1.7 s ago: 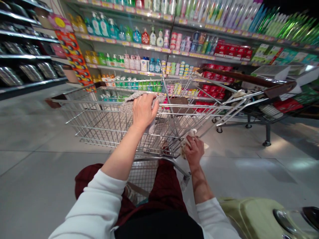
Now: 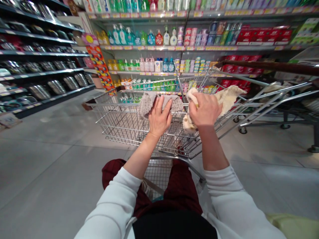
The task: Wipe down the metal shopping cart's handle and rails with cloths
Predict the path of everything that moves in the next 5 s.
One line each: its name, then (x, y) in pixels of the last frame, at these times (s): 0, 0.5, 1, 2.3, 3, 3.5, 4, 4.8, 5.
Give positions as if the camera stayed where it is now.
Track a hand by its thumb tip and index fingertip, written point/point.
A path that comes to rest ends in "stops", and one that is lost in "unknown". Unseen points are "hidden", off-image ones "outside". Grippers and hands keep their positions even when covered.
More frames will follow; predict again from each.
gray cleaning cloth: (159, 104) (153, 129) (145, 111) (138, 129) (147, 133) (146, 136) (142, 105) (137, 104) (137, 104)
cream spotted cloth: (212, 104) (213, 105) (213, 105) (213, 105) (230, 107) (236, 109) (212, 113) (187, 118) (176, 118)
left hand: (168, 114)/(170, 102) (161, 135)/(163, 127) (155, 119)/(156, 108) (147, 134)/(147, 127) (156, 139)/(157, 133) (157, 142)/(157, 136) (156, 114)/(158, 107) (151, 104)/(150, 108) (151, 104)/(150, 108)
right hand: (193, 101)/(192, 97) (194, 101)/(192, 96) (193, 102)/(193, 96) (192, 101)/(193, 97) (211, 103)/(211, 100) (216, 106)/(216, 101) (197, 121)/(194, 111) (177, 127)/(169, 120) (167, 126)/(159, 120)

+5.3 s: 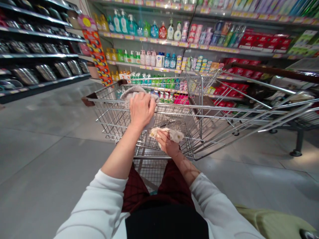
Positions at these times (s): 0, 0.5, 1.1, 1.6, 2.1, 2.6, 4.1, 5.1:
cream spotted cloth: (167, 134) (168, 128) (196, 118) (179, 135) (208, 123) (199, 134) (205, 141) (209, 141)
right hand: (161, 141)/(154, 138) (156, 130)/(147, 126) (184, 123)/(176, 116) (172, 139)/(168, 137) (198, 129)/(193, 122) (197, 137)/(190, 133) (199, 143)/(195, 138) (201, 145)/(203, 140)

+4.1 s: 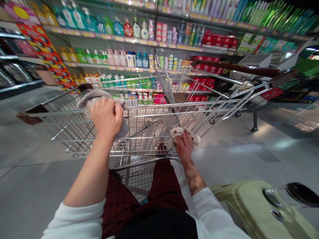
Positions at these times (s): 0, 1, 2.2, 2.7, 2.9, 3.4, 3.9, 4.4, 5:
cream spotted cloth: (184, 136) (189, 136) (202, 130) (190, 125) (185, 131) (182, 105) (167, 135) (157, 116) (153, 122)
left hand: (118, 105)/(119, 111) (119, 105)/(121, 109) (119, 104)/(120, 109) (121, 104)/(122, 108) stops
right hand: (180, 140)/(175, 136) (182, 140)/(183, 135) (199, 132)/(200, 126) (183, 131)/(183, 124) (181, 137)/(178, 131) (175, 117)/(173, 107) (167, 139)/(159, 136) (151, 126)/(145, 120) (150, 128)/(143, 125)

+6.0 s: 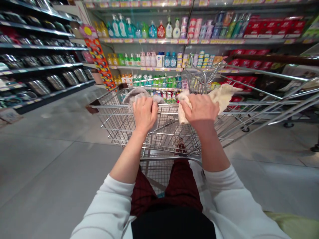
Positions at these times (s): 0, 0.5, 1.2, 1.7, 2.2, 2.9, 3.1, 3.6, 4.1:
gray cleaning cloth: (142, 98) (150, 100) (166, 120) (163, 137) (157, 126) (151, 121) (150, 127) (147, 134) (143, 129)
cream spotted cloth: (207, 103) (219, 106) (230, 108) stops
metal shopping cart: (182, 121) (188, 125) (195, 127) stops
left hand: (156, 102)/(155, 105) (165, 108)/(163, 105) (176, 128)/(182, 121) (169, 146)/(173, 138) (167, 132)/(172, 121) (163, 130)/(161, 117) (160, 131)/(160, 121) (156, 140)/(158, 132) (151, 132)/(150, 123)
right hand: (185, 100)/(188, 99) (195, 103)/(200, 105) (204, 106)/(207, 108) (204, 106)/(207, 107) (204, 107)/(207, 108) stops

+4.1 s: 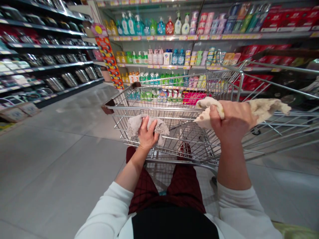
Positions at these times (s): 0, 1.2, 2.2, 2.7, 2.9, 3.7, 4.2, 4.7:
gray cleaning cloth: (148, 127) (142, 134) (151, 138) (153, 137) (144, 123) (128, 113) (131, 128) (127, 128)
cream spotted cloth: (240, 111) (239, 112) (237, 112) (236, 114) (226, 112) (218, 115) (218, 114) (194, 106)
left hand: (156, 131)/(154, 122) (149, 138)/(148, 127) (159, 140)/(157, 134) (159, 138)/(159, 131) (156, 128)/(150, 116) (143, 120)/(135, 106) (135, 129)/(131, 119) (131, 128)/(128, 121)
right hand: (213, 109)/(213, 107) (213, 109)/(216, 107) (213, 108)/(219, 110) (220, 108)/(224, 110) (218, 109)/(223, 109) (214, 111)/(221, 110) (215, 111)/(222, 109) (174, 106)/(181, 109)

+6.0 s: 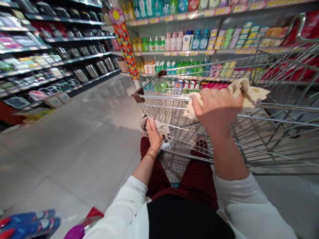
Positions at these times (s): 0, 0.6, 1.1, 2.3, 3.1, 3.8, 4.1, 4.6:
gray cleaning cloth: (153, 126) (154, 125) (158, 127) (164, 134) (169, 138) (175, 143) (181, 136) (179, 143)
left hand: (159, 132)/(153, 118) (159, 131)/(154, 120) (166, 133)/(165, 127) (166, 143)/(169, 130) (172, 145)/(176, 137) (176, 148)/(181, 145) (182, 146)/(190, 138) (178, 150)/(187, 145)

